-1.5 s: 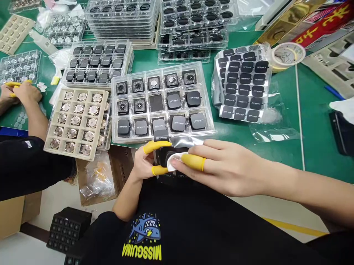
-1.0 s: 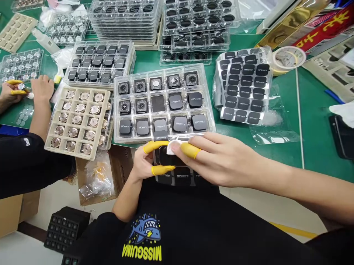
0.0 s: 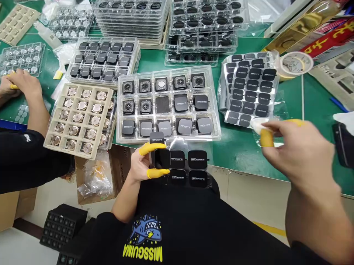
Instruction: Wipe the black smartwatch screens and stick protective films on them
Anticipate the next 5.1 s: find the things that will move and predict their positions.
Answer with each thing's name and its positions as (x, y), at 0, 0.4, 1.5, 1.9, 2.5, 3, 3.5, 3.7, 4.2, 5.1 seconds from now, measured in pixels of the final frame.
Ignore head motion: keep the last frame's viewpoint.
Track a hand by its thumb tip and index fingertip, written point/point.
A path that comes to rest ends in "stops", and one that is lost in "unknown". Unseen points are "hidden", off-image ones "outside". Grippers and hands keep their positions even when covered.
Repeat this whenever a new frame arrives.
black square smartwatch: (161, 159) (175, 166) (181, 174) (182, 176) (182, 174) (178, 166) (177, 158) (176, 156) stops
small white wiping cloth: (258, 125) (245, 137) stops
small clear sheet of black films: (186, 163) (196, 168) (200, 170) (203, 167) (204, 159) (204, 165) (196, 166) (195, 164) (193, 164) (192, 162)
black protective film with logo: (157, 138) (170, 143) (185, 142) (189, 136) (195, 126) (207, 150) (183, 159) (181, 157) (179, 156) (178, 156)
left hand: (170, 175)/(164, 147) (184, 184)/(181, 154) (189, 195)/(193, 164) (189, 198)/(191, 166) (188, 196)/(190, 163) (180, 187)/(182, 155) (180, 177)/(177, 145) (180, 175)/(175, 144) stops
right hand: (257, 132)/(252, 123) (249, 137)/(243, 131) (188, 132)/(196, 137) (193, 126)/(199, 130) (200, 117)/(207, 121) (214, 138)/(220, 142) (180, 158)/(195, 157) (176, 157)/(194, 156) (174, 155)/(191, 154) (172, 153)/(190, 153)

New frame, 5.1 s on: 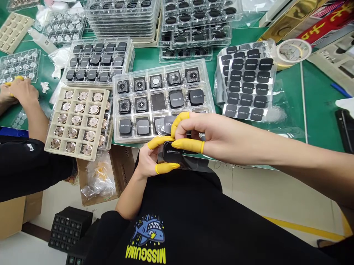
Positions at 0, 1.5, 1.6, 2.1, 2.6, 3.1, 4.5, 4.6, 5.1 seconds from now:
black square smartwatch: (171, 152) (171, 151) (170, 151) (170, 151) (164, 142) (157, 106) hidden hidden (158, 99)
black square smartwatch: (141, 105) (141, 105) (141, 105) (141, 105) (141, 105) (141, 105) (139, 104) (138, 104) (167, 158)
small clear sheet of black films: (190, 158) (189, 158) (189, 157) (178, 125) (163, 124) (154, 146) (164, 164) (161, 164) (153, 148)
black protective film with logo: (173, 152) (172, 151) (171, 151) (170, 150) (164, 140) (157, 105) hidden hidden (158, 99)
left hand: (176, 170)/(171, 140) (177, 168)/(171, 138) (176, 167)/(171, 138) (178, 166)/(172, 145) (165, 155)/(159, 141) (146, 163)/(141, 154) (150, 179)/(161, 181) (150, 178)/(161, 181) (166, 175)/(159, 154)
right hand: (167, 149)/(185, 149) (174, 140)/(180, 145) (173, 142)/(178, 140) (168, 154)/(174, 149) (166, 141)/(156, 141) (151, 98)/(153, 99) (138, 110)/(142, 103) (138, 111)/(139, 102) (172, 150)/(174, 151)

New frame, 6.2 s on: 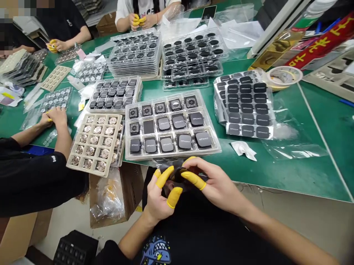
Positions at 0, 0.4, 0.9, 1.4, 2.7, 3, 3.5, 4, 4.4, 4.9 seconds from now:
black square smartwatch: (177, 177) (176, 189) (176, 185) (193, 190) (184, 179) (185, 175) (183, 176) (179, 175) (180, 175) (177, 172)
small white wiping cloth: (243, 150) (243, 150) (243, 150) (243, 150) (185, 186) (184, 170) (182, 170) (177, 174) (179, 183) (181, 179)
small clear sheet of black films: (170, 166) (168, 166) (173, 166) (203, 179) (200, 164) (199, 159) (198, 159) (197, 158) (195, 160) (190, 157)
left hand: (178, 189)/(172, 168) (189, 210)/(171, 172) (188, 198)/(176, 173) (201, 207)/(192, 177) (196, 196)/(188, 168) (194, 197)/(185, 165) (189, 200)/(183, 165) (187, 198)/(183, 165) (185, 196)/(183, 165) (181, 194)/(178, 162)
right hand: (181, 173)/(181, 173) (174, 184)/(174, 183) (191, 186)/(192, 191) (296, 123)/(308, 125) (198, 194)/(183, 196) (198, 181)/(185, 182) (195, 176)/(191, 176) (190, 182)/(191, 183) (192, 192)/(192, 191) (195, 188)/(189, 185)

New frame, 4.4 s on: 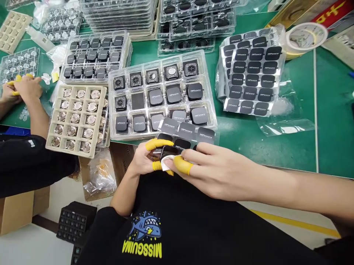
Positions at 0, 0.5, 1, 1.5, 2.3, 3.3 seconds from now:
small white wiping cloth: (167, 163) (170, 159) (170, 152) (172, 147) (172, 152) (164, 162)
small clear sheet of black films: (186, 138) (181, 135) (181, 134) (180, 134) (182, 135) (183, 136)
left hand: (173, 176)/(173, 145) (168, 174)/(168, 141) (168, 173)/(167, 141) (166, 175)/(165, 140) (166, 178)/(166, 140) (170, 177)/(170, 144)
right hand: (180, 171)/(179, 170) (183, 168)/(177, 164) (180, 162)/(178, 160) (186, 155)/(181, 155) (191, 159)/(175, 154) (178, 171)/(172, 166)

